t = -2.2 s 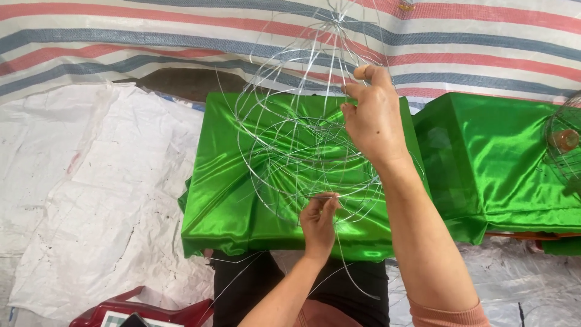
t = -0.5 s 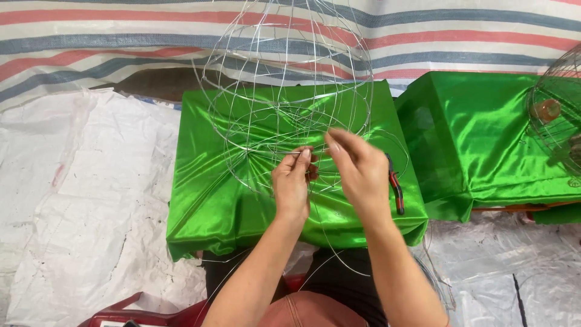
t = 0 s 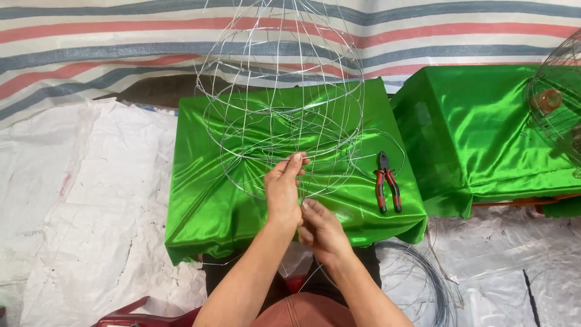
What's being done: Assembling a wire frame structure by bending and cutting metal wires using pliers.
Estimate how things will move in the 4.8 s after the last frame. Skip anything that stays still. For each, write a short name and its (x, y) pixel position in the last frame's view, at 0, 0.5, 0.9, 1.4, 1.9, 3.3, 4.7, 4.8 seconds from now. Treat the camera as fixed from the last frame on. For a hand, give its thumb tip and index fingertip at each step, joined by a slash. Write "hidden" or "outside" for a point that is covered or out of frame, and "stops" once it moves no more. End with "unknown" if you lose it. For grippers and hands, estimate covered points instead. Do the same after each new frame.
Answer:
left hand: (299, 155)/(305, 154) (288, 170)/(286, 150) (301, 161)/(293, 168) (296, 157)/(294, 161) (290, 197)/(290, 191) (292, 189)/(291, 184) (298, 187)/(301, 190) (298, 190)/(301, 192)
right hand: (304, 205)/(301, 203) (301, 199)/(301, 191) (297, 201)/(299, 194) (300, 199)/(296, 196) (301, 195)/(298, 188) (303, 191)/(298, 183) (343, 178)/(346, 178) (347, 181)/(353, 181)

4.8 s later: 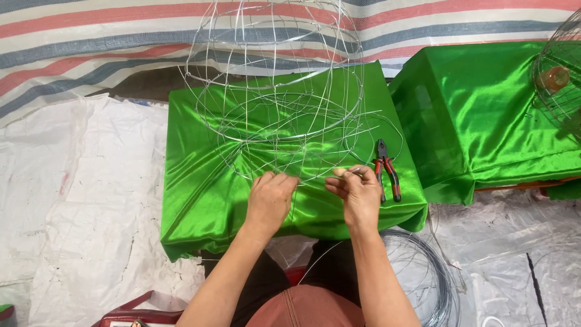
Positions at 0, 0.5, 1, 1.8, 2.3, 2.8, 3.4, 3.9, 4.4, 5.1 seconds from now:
silver wire cage frame: (274, 79) (273, 88) (273, 89) (271, 86) (266, 88) (269, 90) (275, 89) (279, 83) (275, 84) (275, 85)
left hand: (293, 182)/(296, 185) (290, 189)/(295, 189) (288, 196)/(292, 194) (293, 189)/(298, 190) (290, 187)/(295, 190) (295, 194)/(298, 194) (293, 194)/(296, 192) (276, 190)/(284, 189) (263, 187)/(256, 191) (305, 205)/(291, 190)
right hand: (344, 171)/(350, 171) (348, 178)/(354, 175) (348, 183)/(353, 181) (346, 181)/(354, 178) (359, 170)/(365, 171) (304, 156)/(307, 156) (301, 189)/(301, 185) (307, 198)/(307, 182) (309, 195)/(306, 181) (304, 209)/(305, 188)

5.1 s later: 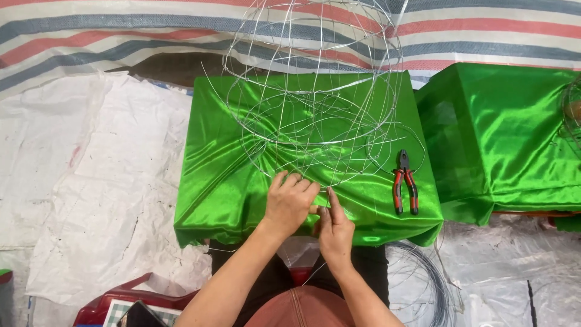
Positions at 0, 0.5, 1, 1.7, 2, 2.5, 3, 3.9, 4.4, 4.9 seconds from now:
silver wire cage frame: (311, 84) (306, 82) (307, 80) (312, 79) (316, 76) (317, 80) (316, 96) (317, 100) (317, 103) (323, 111)
left hand: (329, 207)/(314, 190) (316, 192)/(309, 194) (312, 190)/(316, 180) (310, 185)/(312, 186) (310, 181)/(305, 167) (316, 191)/(312, 171) (298, 182)/(307, 179) (303, 203)/(306, 198) (305, 208)/(309, 202) (290, 216)/(292, 207)
right hand: (324, 210)/(327, 190) (316, 203)/(309, 198) (312, 202)/(304, 197) (317, 195)/(319, 177) (320, 193)/(321, 172) (319, 200)/(320, 179) (310, 222)/(308, 204) (334, 225)/(329, 215) (321, 181)/(320, 170) (319, 201)/(316, 194)

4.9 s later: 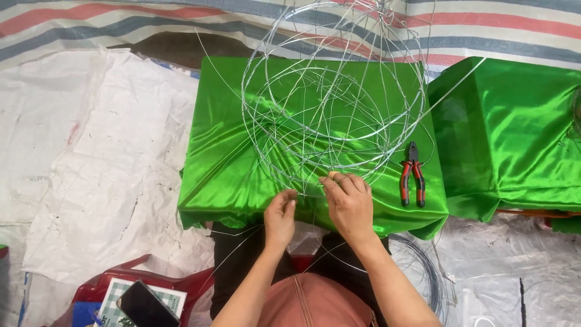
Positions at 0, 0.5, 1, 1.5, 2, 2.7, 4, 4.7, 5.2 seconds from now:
silver wire cage frame: (333, 95) (331, 93) (324, 86) (320, 86) (323, 83) (324, 87) (319, 89) (328, 75) (327, 64)
left hand: (294, 202)/(296, 193) (303, 180)/(311, 191) (299, 165)/(311, 183) (300, 158)/(312, 176) (304, 142)/(305, 140) (320, 143)/(329, 138) (286, 200)/(287, 189) (300, 191)/(302, 186) (306, 155)/(310, 147)
right hand: (324, 187)/(322, 180) (317, 188)/(316, 180) (320, 196)/(320, 182) (340, 183)/(334, 174) (320, 182)/(309, 178) (322, 207)/(320, 201) (312, 192)/(313, 189) (327, 167)/(329, 170) (332, 156)/(337, 159)

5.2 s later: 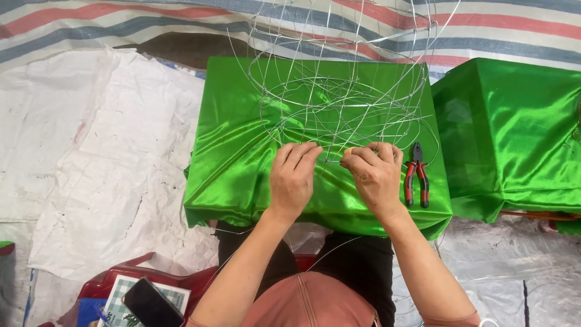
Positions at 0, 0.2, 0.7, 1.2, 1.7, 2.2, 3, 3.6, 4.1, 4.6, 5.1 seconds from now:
silver wire cage frame: (338, 65) (338, 65) (335, 87) (333, 92) (334, 82) (331, 75) (328, 70) (329, 72) (331, 69) (324, 75) (327, 85)
left hand: (315, 156)/(319, 148) (315, 163)/(318, 155) (314, 220)/(320, 219) (316, 220)/(323, 216) (331, 196)/(335, 186) (340, 152)/(342, 149) (344, 144)/(333, 148) (346, 147)/(331, 155) (341, 137)/(327, 148) (335, 157)/(331, 158) (338, 188)/(324, 162)
right hand: (341, 157)/(345, 160) (337, 158)/(342, 162) (330, 180)/(330, 184) (333, 193)/(335, 187) (356, 170)/(355, 155) (325, 177)/(323, 170) (326, 179)/(322, 163) (351, 123)/(358, 106) (369, 90)/(377, 79) (355, 98)/(355, 105) (344, 124)/(343, 119)

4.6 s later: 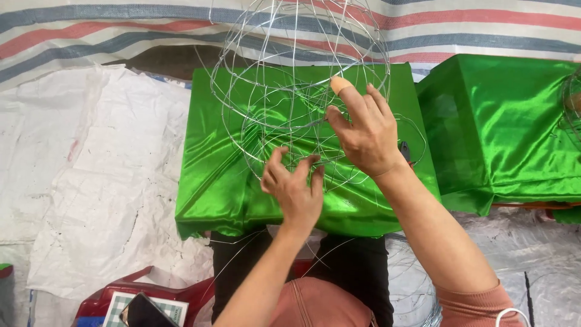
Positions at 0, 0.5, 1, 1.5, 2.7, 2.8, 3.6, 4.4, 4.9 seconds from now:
silver wire cage frame: (300, 84) (304, 93) (306, 96) (297, 86) (303, 66) (304, 65) (306, 64) (308, 60) (309, 57)
left hand: (319, 163)/(315, 164) (326, 193)/(309, 168) (320, 191)/(312, 175) (309, 153)/(309, 143) (281, 163)/(298, 152) (282, 160)/(297, 155) (294, 151)/(298, 168) (313, 147)/(305, 155) (316, 150)/(312, 147)
right hand: (331, 105)/(332, 111) (324, 131)/(322, 125) (327, 128)/(329, 126) (311, 78)/(313, 90) (335, 28)/(323, 25) (337, 27)/(325, 24) (372, 71)/(370, 58) (317, 158)/(316, 148) (310, 156)/(305, 153)

